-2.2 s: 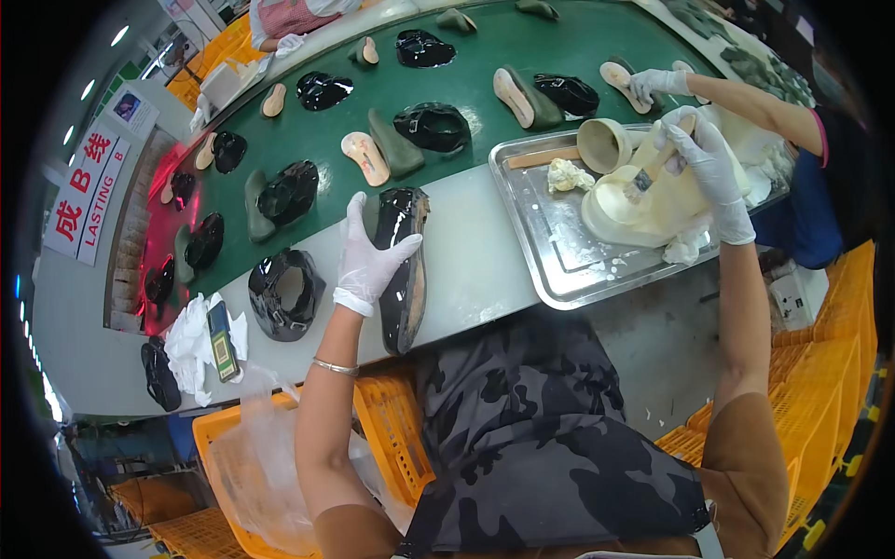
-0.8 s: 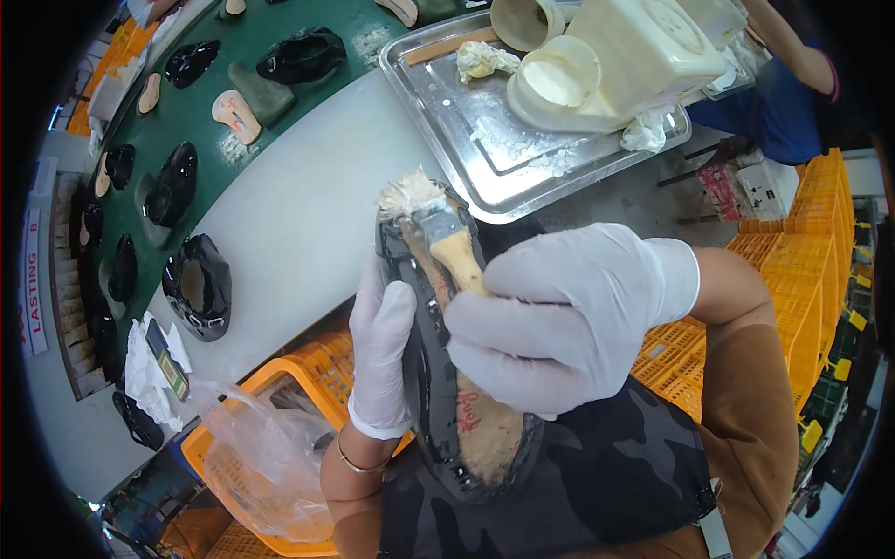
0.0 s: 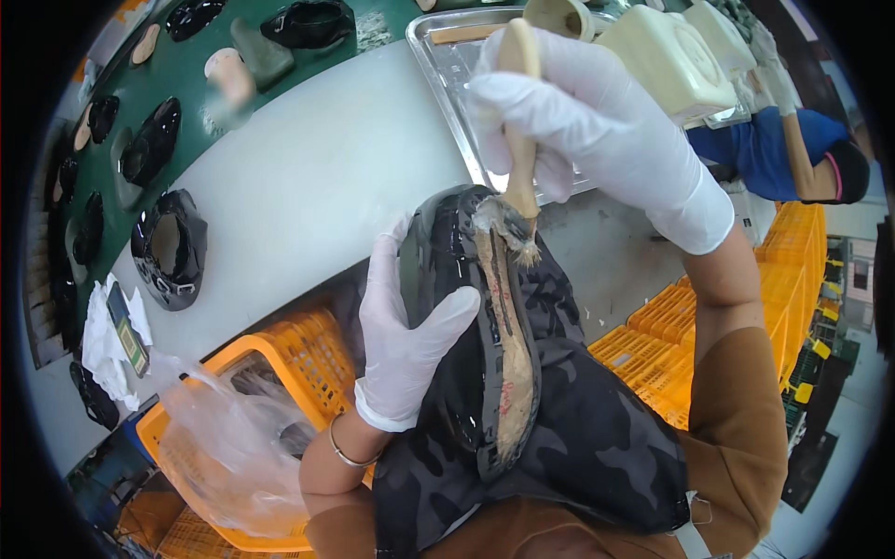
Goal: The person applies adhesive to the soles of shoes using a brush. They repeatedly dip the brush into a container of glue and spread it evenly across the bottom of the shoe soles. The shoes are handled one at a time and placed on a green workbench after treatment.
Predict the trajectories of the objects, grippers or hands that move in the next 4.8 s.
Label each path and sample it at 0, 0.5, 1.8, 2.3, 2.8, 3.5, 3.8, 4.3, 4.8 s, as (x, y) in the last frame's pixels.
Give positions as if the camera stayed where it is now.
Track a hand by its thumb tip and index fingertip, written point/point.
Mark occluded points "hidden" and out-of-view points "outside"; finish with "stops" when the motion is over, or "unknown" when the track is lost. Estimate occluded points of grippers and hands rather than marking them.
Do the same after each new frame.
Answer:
black patent shoe on a last: (475, 333) (461, 333) (453, 343) (442, 340) (448, 340) (438, 338) (441, 340) (438, 339) (335, 326)
wooden-handled glue brush: (522, 147) (557, 212) (511, 194) (540, 243) (497, 238) (538, 227) (528, 289) (580, 163) (651, 22)
left hand: (475, 290)/(402, 219) (465, 300)/(393, 223) (440, 312)/(384, 236) (412, 321)/(357, 233) (425, 332)/(366, 225) (420, 323)/(358, 235) (425, 326)/(357, 239) (411, 319)/(361, 237) (257, 279)/(362, 210)
right hand: (483, 73)/(486, 110) (570, 291)/(576, 164) (471, 218)/(491, 197) (538, 227)/(492, 214) (509, 236)/(470, 243) (623, 346)/(639, 250) (558, 426)/(566, 353) (686, 247)/(641, 107) (743, 14)/outside

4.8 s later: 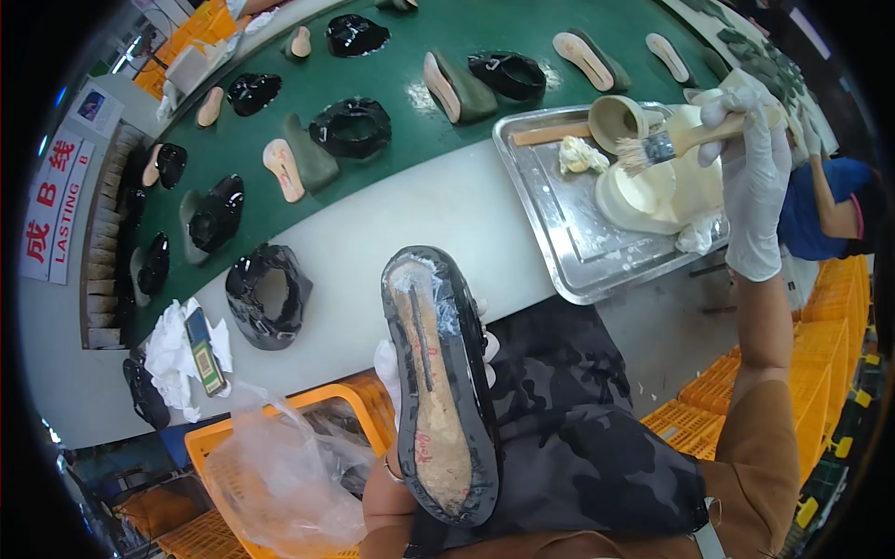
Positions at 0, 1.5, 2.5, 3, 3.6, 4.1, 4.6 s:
black patent shoe on a last: (438, 384) (476, 328) (482, 325) (485, 328) stops
left hand: (377, 340)/(465, 296) (423, 287)/(497, 264) (439, 282)/(502, 260) (442, 277)/(505, 261) (442, 275)/(509, 262) (447, 276)/(512, 262) (452, 282)/(513, 262)
right hand: (759, 114)/(727, 97) (710, 103)/(697, 111) (710, 106)/(699, 112) stops

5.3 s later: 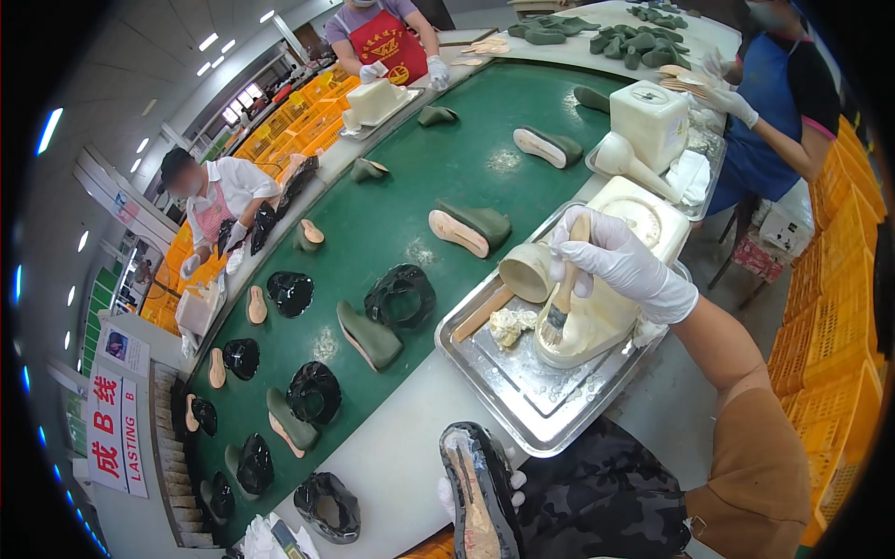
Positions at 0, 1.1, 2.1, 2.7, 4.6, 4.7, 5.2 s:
left hand: (438, 481)/(486, 442) (441, 479)/(489, 443) (445, 480)/(494, 444) (447, 481)/(497, 443) (453, 478)/(507, 450) stops

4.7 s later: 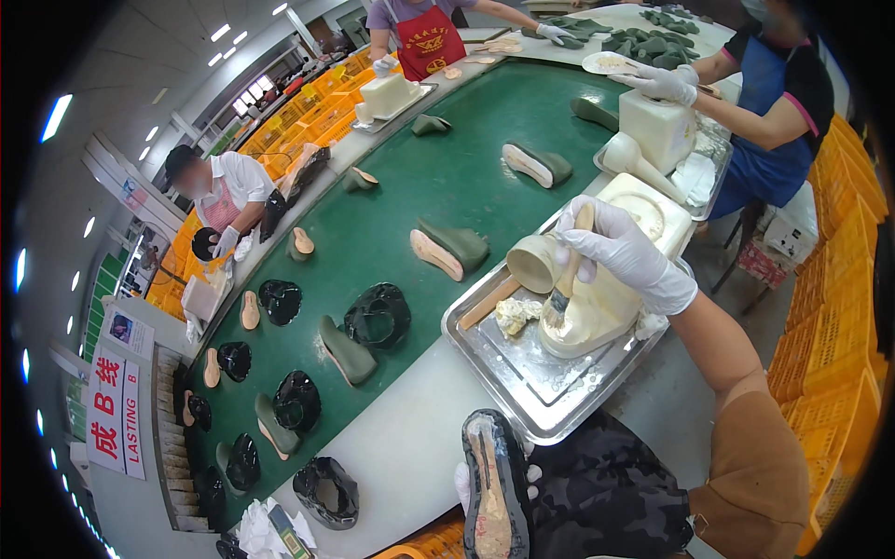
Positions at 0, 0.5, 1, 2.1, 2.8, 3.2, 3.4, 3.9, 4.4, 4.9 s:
black patent shoe on a last: (496, 492) (494, 491) (497, 490) (496, 516) (515, 508) (521, 510) (517, 508) (498, 470) (333, 322) (308, 300)
wooden-handled glue brush: (571, 266) (570, 266) (571, 265) (530, 418) (520, 442) (530, 437) (557, 387) (579, 217) (601, 241) (632, 267)
left hand: (454, 462)/(509, 437) (453, 462)/(509, 436) (456, 463)/(516, 443) (466, 463)/(533, 450) (461, 469)/(512, 452) (471, 464)/(516, 446) (465, 469)/(513, 448) (456, 452)/(453, 424) (304, 302)/(291, 310) (289, 292)/(280, 333)
right hand: (566, 232)/(565, 233) (564, 232)/(563, 234) (564, 232)/(565, 233) (553, 437)/(562, 415) (541, 471)/(536, 465) (563, 442)/(564, 431) (606, 371)/(601, 360) (612, 187)/(601, 194) (617, 197)/(621, 206) (652, 210)/(666, 216)

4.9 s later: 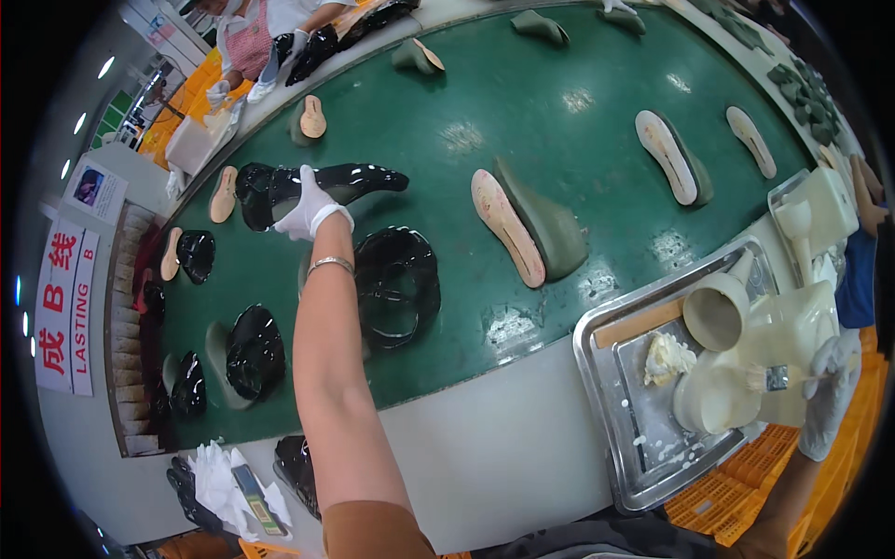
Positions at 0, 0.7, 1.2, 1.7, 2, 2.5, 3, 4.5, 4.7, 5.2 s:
black patent shoe on a last: (340, 184) (322, 215) (316, 259) stops
wooden-handled glue brush: (790, 377) (790, 354) (791, 338) (793, 366) (795, 370) (805, 343) (732, 429) (799, 486) (773, 467) (776, 478)
black shoe upper with mesh lining: (295, 468) (295, 468) (324, 478) (317, 478) (318, 485) outside (494, 548) (630, 522) (619, 523) (590, 518)
left hand: (312, 166)/(282, 222) (285, 208)/(289, 219) (318, 480)/(291, 448) (305, 483)/(291, 464) (294, 495)/(285, 472) outside outside/(470, 532) (608, 494)/(636, 498) (590, 502)/(626, 503) (540, 525)/(581, 493)
right hand: (845, 363)/(836, 356) (837, 344)/(827, 333) (831, 323)/(821, 318) (824, 343)/(814, 342) (826, 347)/(818, 346) (842, 326)/(829, 324) (724, 436)/(738, 426) (781, 508)/(781, 497) (772, 473)/(766, 460) (784, 475)/(783, 464)

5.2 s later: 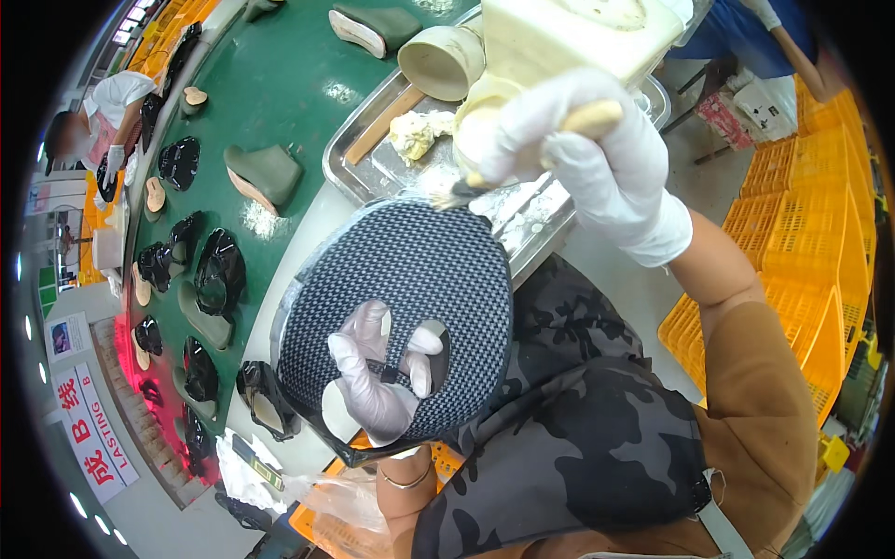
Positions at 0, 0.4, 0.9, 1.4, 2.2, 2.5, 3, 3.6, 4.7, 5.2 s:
wooden-handled glue brush: (524, 157) (443, 124) (551, 207) (531, 218) (485, 264) (534, 235) (440, 290) (397, 287) (420, 269) (382, 222)
black shoe upper with mesh lining: (394, 328) (410, 330) (370, 316) (349, 329) (329, 309) (312, 308) (250, 275) (329, 391) (299, 385) (290, 320)
left hand: (317, 342)/(365, 302) (336, 354)/(384, 312) (319, 375)/(334, 313) (332, 408)/(321, 308) (383, 368)/(312, 305) (383, 335)/(295, 301) (284, 288)/(254, 257) (285, 376)/(267, 302) (284, 385)/(283, 323) (300, 352)/(310, 307)
right hand: (537, 143)/(521, 130) (469, 79)/(432, 80) (605, 145)/(566, 135) (558, 137)/(544, 122) (462, 242)/(464, 201) (497, 259)/(482, 184) (431, 281)/(392, 279) (400, 278)/(367, 259) (417, 269)/(419, 241) (382, 223)/(375, 190)

